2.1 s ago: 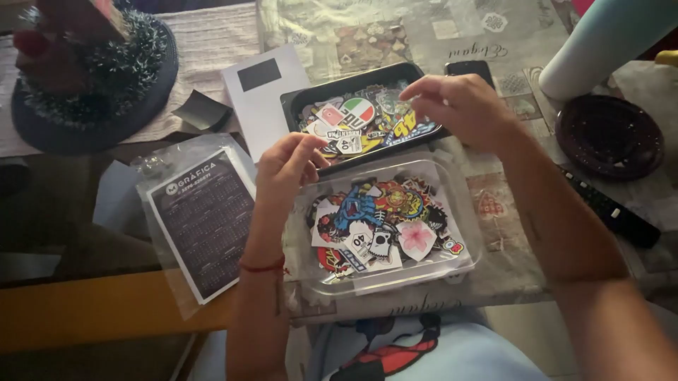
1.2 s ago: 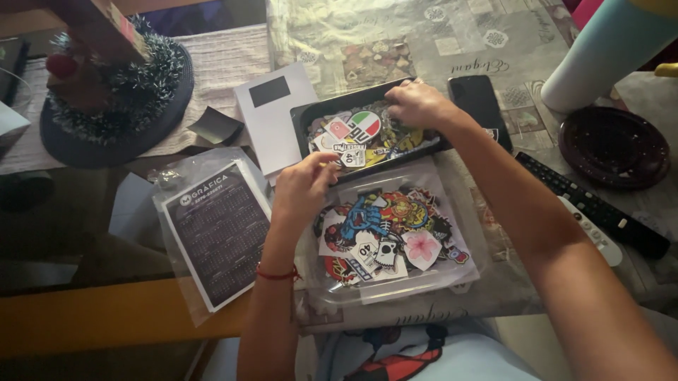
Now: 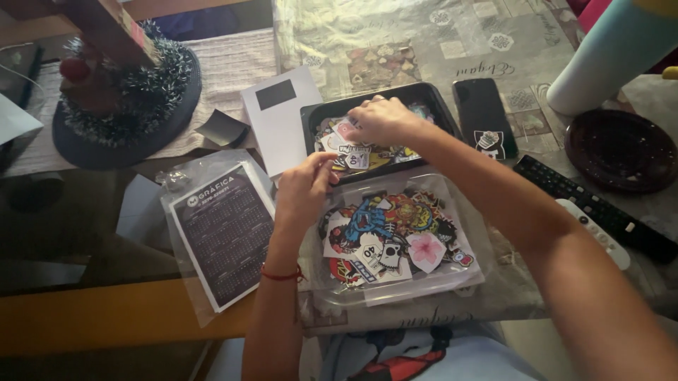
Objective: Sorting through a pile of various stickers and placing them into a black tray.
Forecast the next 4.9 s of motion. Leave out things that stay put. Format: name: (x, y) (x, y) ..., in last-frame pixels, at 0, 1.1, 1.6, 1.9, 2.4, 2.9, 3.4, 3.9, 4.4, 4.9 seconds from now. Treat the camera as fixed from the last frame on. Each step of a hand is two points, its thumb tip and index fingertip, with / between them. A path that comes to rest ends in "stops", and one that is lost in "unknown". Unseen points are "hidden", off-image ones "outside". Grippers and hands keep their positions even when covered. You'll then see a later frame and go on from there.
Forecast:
round AGV logo sticker: hidden hidden hidden hidden (406, 148) (404, 186) (406, 186) (406, 183) (416, 173) (418, 175)
small pink rectangular sticker: (347, 130) hidden hidden hidden (385, 123) (384, 164) (386, 161) (389, 157) stops
white number 40 sticker: (357, 160) hidden hidden hidden hidden (372, 182) (380, 179) (360, 208) (343, 232) (343, 233)
Argentina lettering sticker: (353, 150) hidden hidden hidden hidden hidden hidden (374, 174) (381, 207) (381, 207)
white square sticker with ring drawing: hidden hidden hidden hidden (366, 116) (363, 154) (365, 149) (362, 151) (373, 143) (374, 150)
left hand: (331, 165)/(340, 160) (331, 165)/(340, 156) (332, 163)/(341, 156) (332, 162)/(340, 156) (333, 158)/(341, 160) (354, 168)/(332, 158) (372, 179)/(374, 159) (366, 179)/(359, 177) (343, 220)/(344, 216) (354, 188)/(352, 183)
right hand: (344, 137)/(349, 118) (339, 157)/(342, 139) (344, 163)/(343, 133) (354, 162)/(345, 143) (383, 139)/(385, 127) (383, 181)/(385, 171) (379, 169)/(378, 166) (381, 167)/(380, 168) (390, 152)/(389, 157) (390, 156)/(388, 162)

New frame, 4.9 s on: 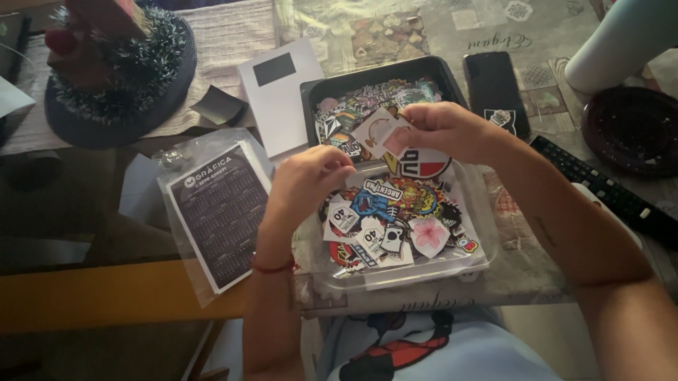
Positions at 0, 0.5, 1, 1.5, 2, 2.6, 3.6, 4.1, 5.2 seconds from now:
round AGV logo sticker: (424, 159) (427, 158) (420, 175) (422, 182) (418, 172) (428, 170) (424, 183) (425, 173) (432, 164)
small pink rectangular sticker: (397, 141) (402, 138) (389, 161) (384, 176) (383, 164) (372, 216) stops
white square sticker with ring drawing: (377, 131) (380, 128) (370, 156) (378, 153) (372, 140) (378, 154) (370, 156) (371, 162) (367, 193)
left hand: (355, 171)/(353, 166) (370, 182)/(370, 178) (366, 163)/(367, 139) (370, 161)/(369, 132) (375, 174)/(364, 125) (366, 181)/(361, 169) (347, 166)/(355, 147) (354, 168)/(359, 142) (347, 190)/(361, 175)
right hand: (394, 137)/(392, 144) (402, 134)/(398, 138) (392, 164)/(389, 161) (384, 178)/(384, 162) (382, 150)/(385, 152) (391, 149)/(396, 158) (396, 167)/(385, 163) (394, 150)/(384, 155) (400, 152)/(402, 146)

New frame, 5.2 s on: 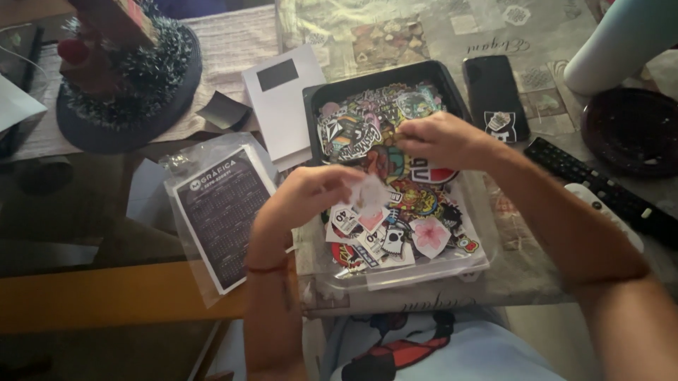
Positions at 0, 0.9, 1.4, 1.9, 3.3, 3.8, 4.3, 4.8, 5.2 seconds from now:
round AGV logo sticker: (433, 166) (429, 174) (432, 172) (418, 182) (430, 239) stops
white square sticker with ring drawing: (369, 196) (352, 251) stops
orange and teal cartoon sticker: (382, 162) (368, 175) (354, 206) stops
yellow number 46 sticker: hidden (393, 168) (392, 163) (377, 168) (358, 147) (372, 163) (398, 172) (430, 227) (430, 227)
left hand: (349, 193)/(363, 178) (362, 187)/(362, 173) (340, 179)/(342, 176) (370, 179)/(371, 178) (346, 152)/(344, 155) (362, 172)/(366, 169) (356, 167)/(358, 162) (357, 172)/(359, 167) (352, 167)/(357, 166)
right hand: (402, 155)/(404, 149) (392, 157)/(394, 159) (395, 156)/(395, 155) (383, 163)/(381, 161) (396, 232)/(396, 224) (383, 170)/(385, 144) (401, 166)/(400, 161) (388, 172)/(394, 156) (394, 161)/(393, 153)

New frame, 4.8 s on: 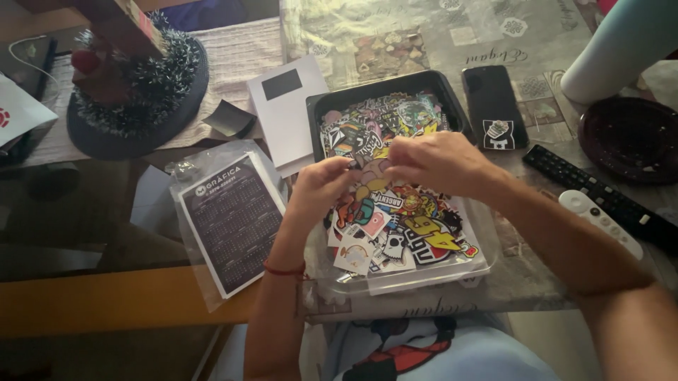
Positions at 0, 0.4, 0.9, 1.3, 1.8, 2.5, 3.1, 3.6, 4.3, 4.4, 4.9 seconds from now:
pink and yellow cartoon sticker: (374, 175) (376, 171) (376, 169) (381, 174) (379, 189) (367, 226) stops
black and white cartoon sticker: hidden (354, 163) (353, 162) (356, 171) (353, 209) (342, 212) stops
left hand: (357, 177)/(360, 173) (353, 173)/(358, 172) (347, 173)/(354, 162) (357, 186)/(364, 154) (336, 206)/(345, 192) (337, 184)/(335, 187) (342, 175)/(348, 168) stops
right hand: (388, 178)/(393, 162) (394, 167)/(393, 160) (395, 161)/(389, 154) (398, 161)/(392, 157) (391, 174)/(383, 175) (374, 192)/(362, 192) (420, 118)/(412, 109) (393, 146)/(403, 92) (383, 112)/(396, 105) (383, 111)/(398, 98) (389, 105)/(395, 95)

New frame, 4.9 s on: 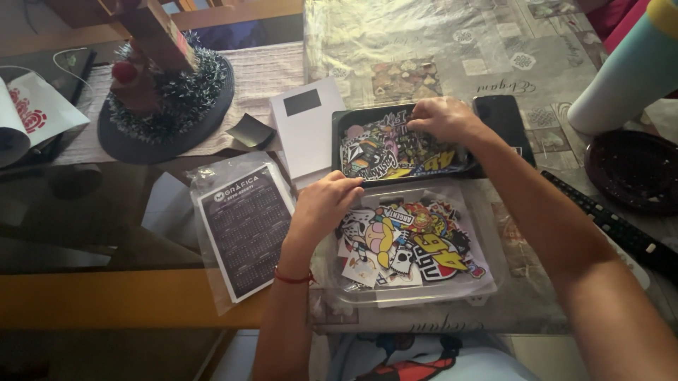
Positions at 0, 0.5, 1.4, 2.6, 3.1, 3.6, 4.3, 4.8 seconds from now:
yellow number 46 sticker: hidden hidden hidden hidden (408, 150) (403, 137) (378, 179) (370, 233)
bunch of dark stickers: (371, 156) (371, 156) (371, 156) (369, 156) (388, 109) (401, 97) (428, 132) (444, 162)
black and white diamond sticker: hidden hidden hidden hidden hidden (393, 79) (425, 112) (442, 147)
left hand: (359, 192)/(364, 181) (360, 191)/(364, 181) (361, 192)/(364, 182) (359, 190)/(365, 181) (363, 188)/(365, 178) (362, 182)/(364, 175) (371, 195)/(375, 201) (356, 233)/(351, 239)
right hand: (405, 126)/(410, 117) (409, 129)/(413, 115) (413, 118)/(414, 109) (353, 148)/(362, 127) (385, 102)/(392, 89) (401, 81)/(410, 65) (437, 118)/(448, 98) (449, 152)/(466, 131)

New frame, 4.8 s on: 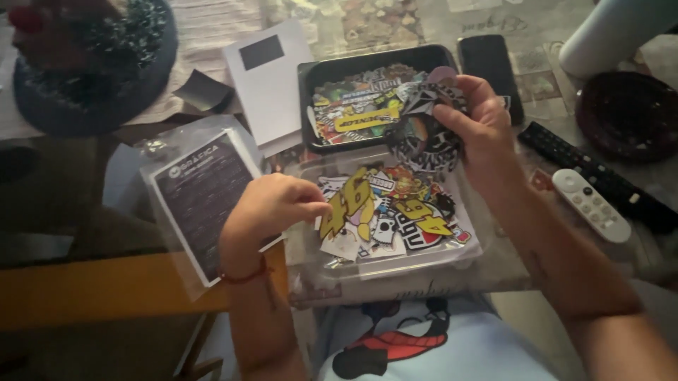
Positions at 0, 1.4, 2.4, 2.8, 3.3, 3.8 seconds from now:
bunch of dark stickers: (426, 125) (551, 64) (406, 150) (400, 171) stops
black and white diamond sticker: (422, 102) (559, 35) (396, 132) (387, 151) (382, 154) (380, 153)
left hand: (329, 206)/(324, 211) (484, 180)/(487, 192) (378, 169)/(373, 158) (379, 162)/(369, 147) (369, 160)/(374, 126) (367, 158)/(381, 134)
right hand: (430, 107)/(449, 80) (555, 49)/(595, 23) (404, 141)/(415, 109) (398, 165)/(398, 138) (396, 159)/(390, 137) (401, 153)/(396, 129)

